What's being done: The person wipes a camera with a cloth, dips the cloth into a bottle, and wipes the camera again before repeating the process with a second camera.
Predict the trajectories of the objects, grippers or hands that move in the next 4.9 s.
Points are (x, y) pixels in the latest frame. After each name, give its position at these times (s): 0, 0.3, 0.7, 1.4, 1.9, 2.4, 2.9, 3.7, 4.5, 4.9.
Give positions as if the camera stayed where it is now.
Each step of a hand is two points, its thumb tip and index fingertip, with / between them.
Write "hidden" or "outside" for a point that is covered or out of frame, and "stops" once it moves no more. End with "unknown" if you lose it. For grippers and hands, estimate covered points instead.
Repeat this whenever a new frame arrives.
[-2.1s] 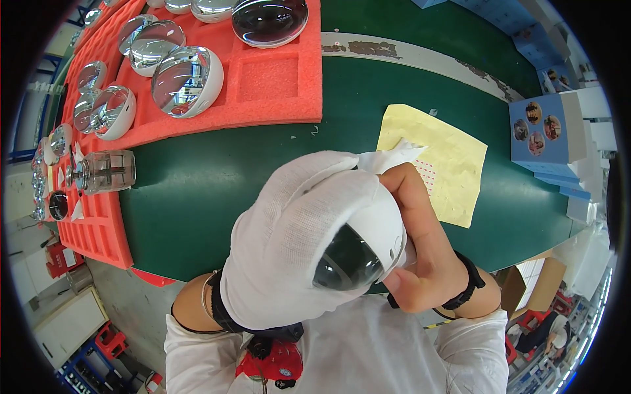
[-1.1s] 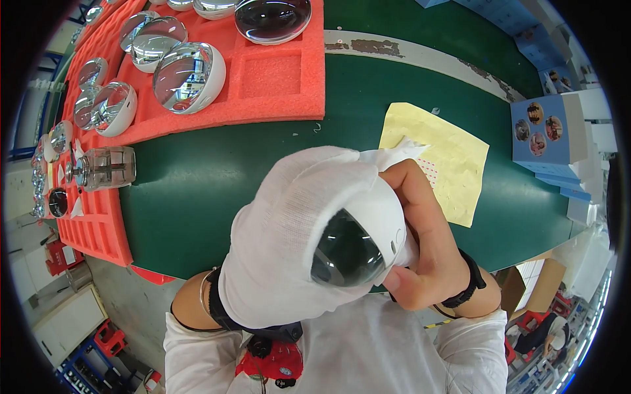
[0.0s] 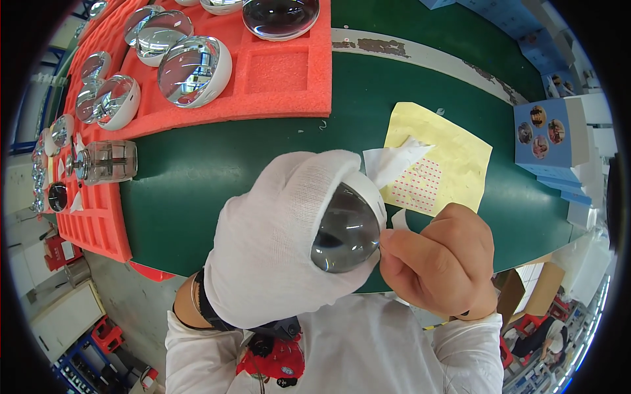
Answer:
white spherical camera with glass dome: (345, 223) (348, 226) (339, 221) (354, 232) (357, 199) (371, 211) (358, 218) (360, 229) (361, 227) (356, 232)
small white wiping cloth: (398, 222) (398, 224) (417, 225) (401, 234) (409, 235) (412, 240) (405, 243) (408, 248) (409, 249) (409, 260)
left hand: (352, 251)/(345, 165) (359, 254)/(352, 164) (358, 256)/(340, 161) (373, 261)/(366, 175) (370, 250)/(342, 139) (403, 249)/(398, 152) (381, 260)/(374, 161) (377, 265)/(377, 169) (385, 266)/(391, 171) (374, 276)/(368, 173)
right hand: (398, 236)/(394, 240) (399, 236)/(400, 242) (424, 233)/(428, 236) (396, 250)/(389, 178) (407, 236)/(394, 184) (410, 256)/(385, 170) (401, 254)/(377, 172) (405, 272)/(384, 181) (403, 264)/(386, 186) (398, 271)/(382, 188)

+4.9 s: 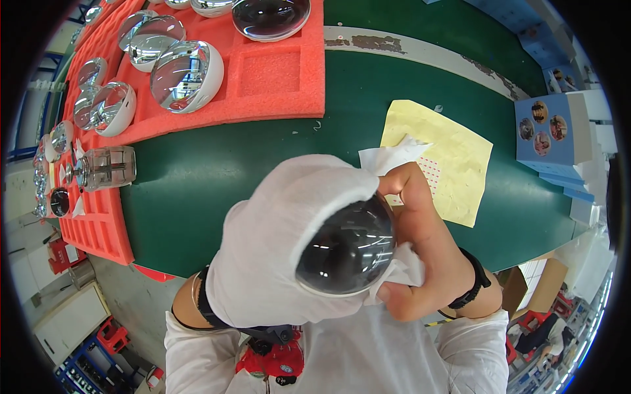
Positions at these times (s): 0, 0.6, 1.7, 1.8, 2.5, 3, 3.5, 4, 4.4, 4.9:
white spherical camera with glass dome: (345, 241) (344, 241) (345, 245) (344, 245) (331, 255) (335, 253) (335, 250) (343, 255) (360, 262) (353, 252)
small white wiping cloth: (400, 269) (399, 258) (397, 268) (398, 268) (374, 287) (388, 257) (381, 275) (407, 260) (459, 264) (421, 288)
left hand: (364, 285)/(356, 183) (362, 281)/(357, 181) (360, 283)/(362, 194) (360, 283)/(363, 193) (344, 290)/(349, 198) (349, 288)/(354, 200) (359, 283)/(358, 192) (367, 277)/(371, 192) (384, 286)/(376, 205) (369, 280)/(367, 191)
right hand: (389, 280)/(374, 196) (384, 272)/(370, 184) (376, 288)/(372, 199) (378, 289)/(371, 199) (380, 286)/(354, 206) (381, 280)/(364, 195) (386, 278)/(366, 200) (412, 271)/(383, 206) (435, 274)/(444, 249) (388, 292)/(417, 278)

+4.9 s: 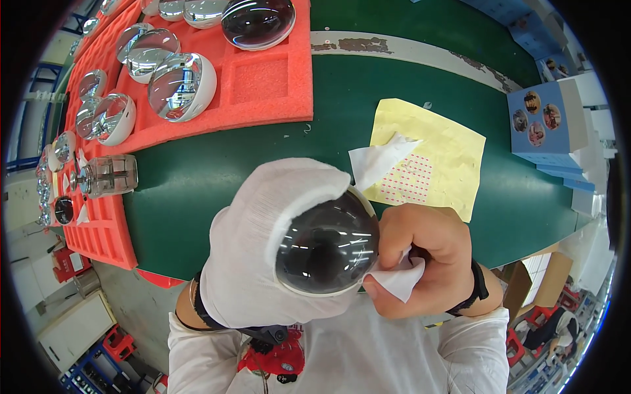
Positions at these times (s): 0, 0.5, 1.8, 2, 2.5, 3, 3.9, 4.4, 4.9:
white spherical camera with glass dome: (327, 242) (319, 238) (328, 231) (324, 230) (321, 231) (320, 231) (324, 233) (321, 230) (320, 226)
small white wiping cloth: (398, 279) (393, 264) (400, 248) (392, 251) (388, 251) (390, 245) (389, 249) (391, 242) (385, 234)
left hand: (348, 272)/(334, 183) (343, 268)/(326, 183) (357, 264)/(331, 170) (354, 263)/(327, 168) (347, 263)/(319, 171) (352, 259)/(321, 168) (352, 270)/(326, 172) (351, 260)/(322, 166) (345, 250)/(322, 165)
right hand: (367, 283)/(393, 268) (362, 273)/(391, 257) (363, 269)/(398, 243) (362, 276)/(392, 241) (368, 266)/(392, 251) (368, 263)/(399, 249) (369, 270)/(399, 258) (366, 266)/(397, 250) (361, 260)/(391, 248)

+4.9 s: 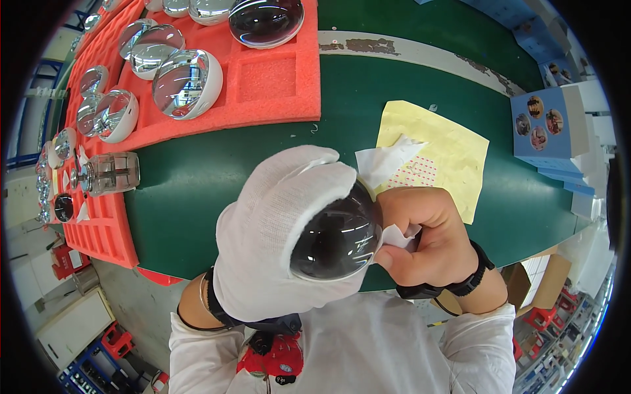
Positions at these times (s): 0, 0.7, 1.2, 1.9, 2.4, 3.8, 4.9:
white spherical camera with glass dome: (335, 230) (334, 235) (328, 240) (342, 244) (331, 238) (297, 315) (312, 281)
small white wiping cloth: (396, 237) (399, 244) (393, 246) (401, 253) (400, 244) (447, 328) hidden
left hand: (356, 253)/(340, 172) (361, 258)/(344, 174) (357, 258)/(339, 183) (369, 267)/(354, 191) (364, 260)/(349, 182) (336, 380)/(288, 215) (331, 324)/(323, 219)
right hand: (374, 263)/(402, 251) (377, 269)/(403, 257) (367, 271)/(394, 258) (377, 277)/(394, 263) (375, 268)/(391, 259) (462, 330)/(462, 314) (346, 313)/(352, 319)

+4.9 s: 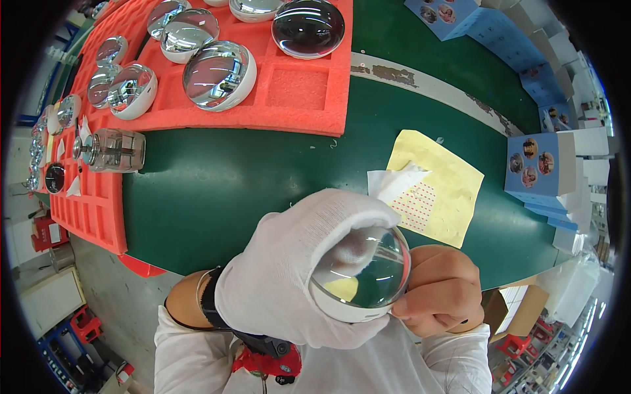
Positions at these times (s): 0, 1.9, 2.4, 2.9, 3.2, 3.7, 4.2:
white spherical camera with glass dome: (360, 273) hidden (359, 290) (362, 292) (361, 291) stops
small white wiping cloth: hidden (437, 334) hidden hidden hidden (400, 326) (394, 327)
right hand: (379, 305)/(392, 306) (391, 309)/(395, 322) (388, 303)/(398, 323) (388, 307)/(389, 326) (391, 308)/(399, 325) (393, 303)/(403, 321) (387, 303)/(388, 321)

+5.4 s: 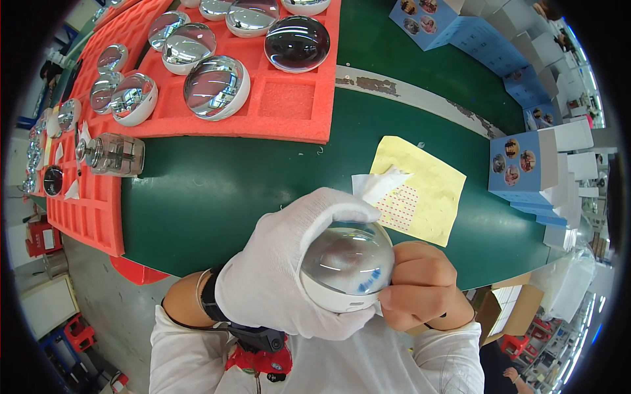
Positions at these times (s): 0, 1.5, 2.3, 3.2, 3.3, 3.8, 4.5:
white spherical camera with glass dome: (346, 265) (566, 341) hidden (67, 332) (64, 330) (56, 312) (58, 304)
left hand: (353, 308)/(363, 221) (535, 369)/(570, 334) (527, 387)/(556, 373) (58, 331)/(61, 311) (56, 328)/(58, 308) (48, 310)/(50, 290) (45, 301)/(48, 277)

